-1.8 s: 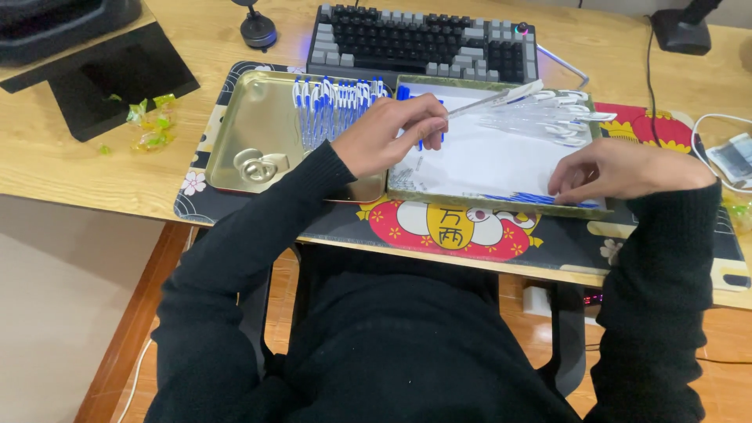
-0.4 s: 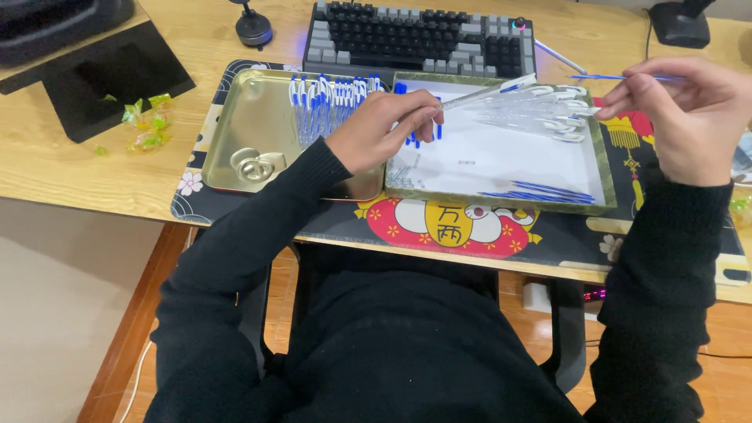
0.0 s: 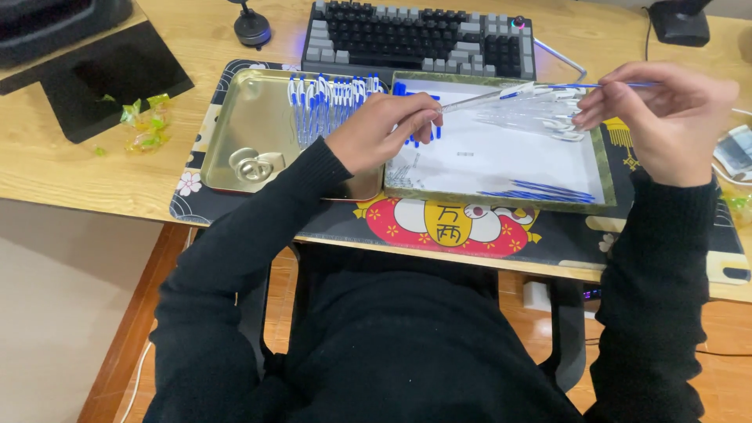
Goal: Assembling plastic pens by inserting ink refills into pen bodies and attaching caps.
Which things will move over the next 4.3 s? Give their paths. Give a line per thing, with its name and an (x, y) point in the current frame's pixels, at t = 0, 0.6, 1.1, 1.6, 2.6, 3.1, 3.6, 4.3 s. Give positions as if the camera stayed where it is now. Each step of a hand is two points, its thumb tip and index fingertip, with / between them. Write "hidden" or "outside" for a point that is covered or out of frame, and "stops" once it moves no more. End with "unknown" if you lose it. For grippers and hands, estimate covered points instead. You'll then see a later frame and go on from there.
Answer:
thin blue ink refill: (597, 86) (582, 92) (571, 99) (575, 97) (560, 96) (474, 98) stops
right hand: (598, 78)/(592, 88) (584, 88)/(579, 92) (571, 98)/(568, 98) (581, 93)/(577, 96) (566, 108)/(600, 13) (488, 154)/(469, 140) (476, 163)/(459, 138) (492, 181)/(485, 176)

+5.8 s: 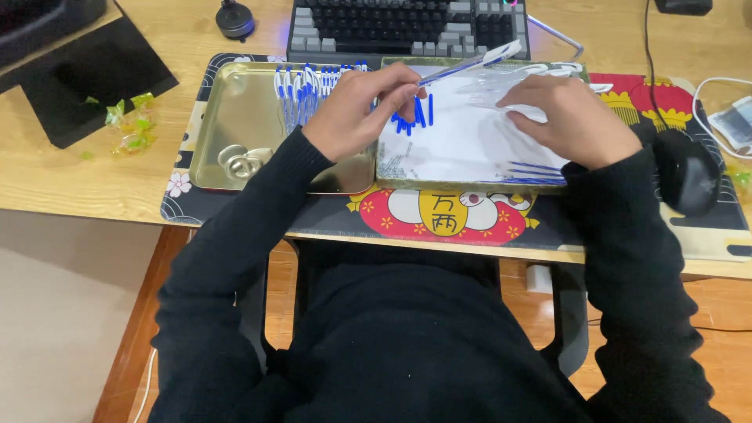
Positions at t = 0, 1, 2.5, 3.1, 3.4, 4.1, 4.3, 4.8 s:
clear pen barrel with white clip: (468, 66) (465, 65) (466, 111) (466, 110) (465, 109) (459, 88) stops
thin blue ink refill: (541, 166) (553, 155) (551, 111) (551, 110) (555, 110) (538, 168) hidden hidden
left hand: (412, 96)/(420, 93) (409, 94)/(419, 93) (413, 113)/(418, 125) (413, 114)/(423, 121) (414, 116)/(423, 114) (410, 106)/(413, 101) stops
right hand: (509, 120)/(503, 106) (537, 155)/(534, 148) (527, 114)/(530, 112) (531, 110)/(537, 111) (542, 107)/(546, 109) (521, 158)/(513, 149) (465, 131)/(459, 115) (432, 131)/(420, 110)

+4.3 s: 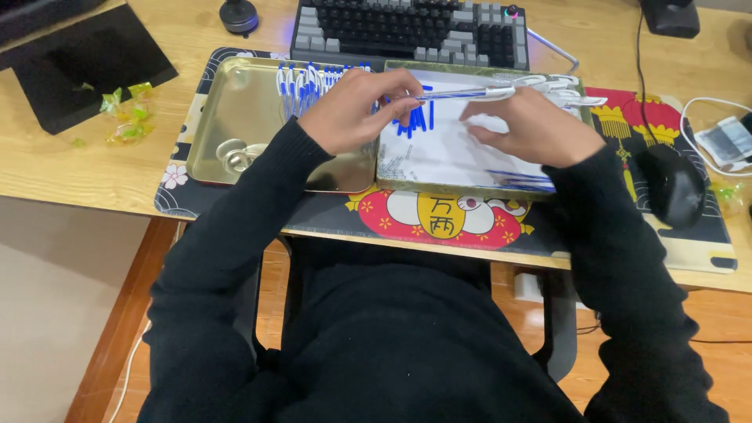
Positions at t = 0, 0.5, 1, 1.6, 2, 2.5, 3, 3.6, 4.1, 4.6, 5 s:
clear pen barrel with white clip: (464, 94) (464, 95) (463, 96) (462, 94) (461, 71) (464, 71) (463, 71) (471, 85) (474, 95) stops
blue pen plunger cap: hidden hidden (439, 132) (491, 93) (550, 48) (554, 45) (552, 49) (542, 68) (537, 90) (521, 93) (524, 92)
left hand: (415, 106)/(420, 102) (415, 103)/(418, 104) (415, 105)/(420, 101) (414, 105)/(417, 101) (406, 89)/(415, 93) (407, 89)/(416, 95) (408, 88)/(417, 95) (416, 99)/(427, 112) (417, 99)/(428, 113) (421, 105)/(428, 116) (422, 107)/(430, 116)
right hand: (467, 134)/(461, 119) (435, 133)/(423, 113) (446, 135)/(443, 128) (474, 114)/(467, 98) (528, 55)/(530, 45) (535, 52)/(536, 40) (537, 57)/(538, 51) (516, 79)/(512, 73) (550, 90)/(487, 85) (498, 103)/(480, 93) (475, 109)/(462, 96)

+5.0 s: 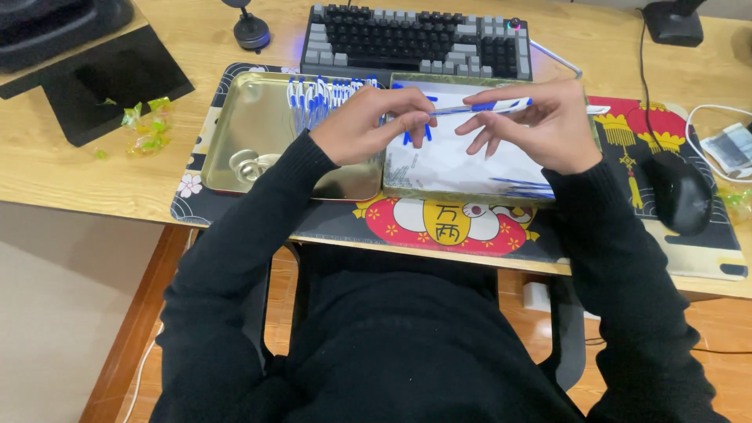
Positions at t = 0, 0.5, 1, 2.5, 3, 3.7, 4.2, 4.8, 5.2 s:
clear pen barrel with white clip: (478, 108) (481, 106) (473, 119) (473, 134) (475, 120) (478, 122) (477, 118) (417, 51) (350, 75)
blue pen plunger cap: (524, 102) (528, 95) hidden (513, 139) (518, 111) (522, 115) (518, 104) (447, 14) hidden
left hand: (426, 118)/(434, 126) (424, 118)/(434, 131) (420, 118)/(429, 133) (428, 128)/(437, 138) (426, 128)/(435, 141) (426, 131)/(437, 145) (426, 132)/(437, 145) (396, 93)/(387, 95) (359, 93)/(342, 105)
right hand: (477, 119)/(465, 107) (534, 94)/(466, 100) (513, 116)/(473, 128) (520, 130)/(460, 141) (471, 142)/(458, 119) (542, 93)/(446, 124) (503, 122)/(451, 122) (465, 116)/(456, 78) (472, 109)/(465, 110)

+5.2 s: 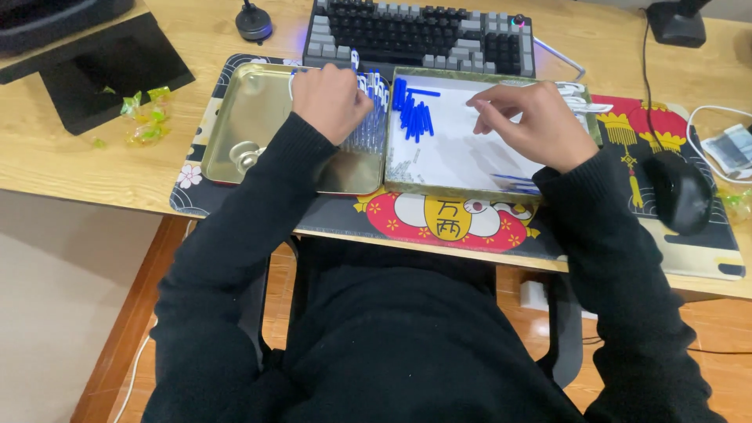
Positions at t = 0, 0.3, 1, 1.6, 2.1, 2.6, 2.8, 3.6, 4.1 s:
clear pen barrel with white clip: (354, 71) (354, 86) hidden hidden hidden hidden hidden hidden hidden
clear pen barrel with white clip: hidden hidden hidden hidden (520, 95) (514, 89) (519, 108) (458, 73) (455, 70)
left hand: (362, 89)/(344, 100) (375, 113)/(344, 119) (367, 96)/(343, 111) (366, 94)/(344, 110) (366, 94)/(344, 111) (374, 90)/(349, 108) (408, 102)/(398, 87) (403, 85)/(407, 68) (402, 83)/(406, 66)
right hand: (476, 106)/(469, 108) (478, 112)/(480, 124) (527, 139)/(531, 129) (534, 121)/(539, 116) (537, 117)/(545, 117) (532, 104)/(534, 98) (510, 111)/(511, 106) (509, 188)/(501, 176) (511, 189)/(500, 187)

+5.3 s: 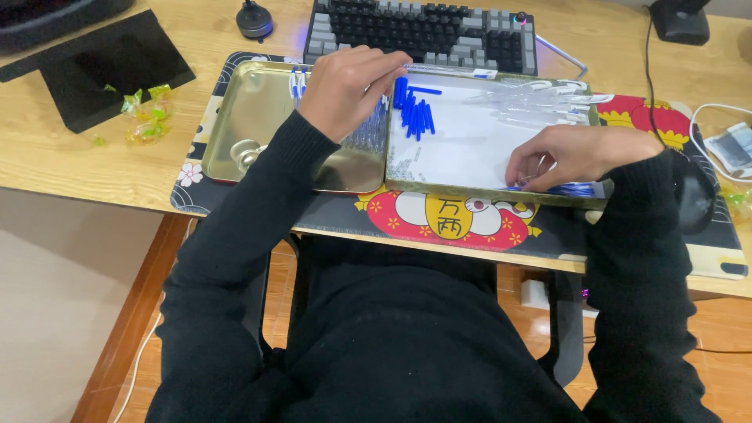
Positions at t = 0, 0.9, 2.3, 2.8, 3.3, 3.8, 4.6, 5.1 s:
clear pen barrel with white clip: (451, 72) (450, 72) (448, 72) (447, 69) (447, 70) (464, 58) (474, 71) (484, 82)
thin blue ink refill: hidden hidden hidden (540, 184) (534, 175) (529, 165) stops
left hand: (400, 78)/(404, 63) (400, 79)/(404, 62) (398, 78)/(405, 60) (398, 79)/(405, 59) (399, 79)/(404, 60) (398, 65)/(408, 57) (409, 79)/(417, 68) (427, 107)/(435, 100)
right hand: (527, 188)/(512, 188) (521, 187)/(513, 187) (520, 179)/(500, 169) (511, 176)/(497, 176) (508, 166)/(495, 169) (559, 49)/(566, 53) (532, 52)/(537, 55) (535, 49)/(537, 47)

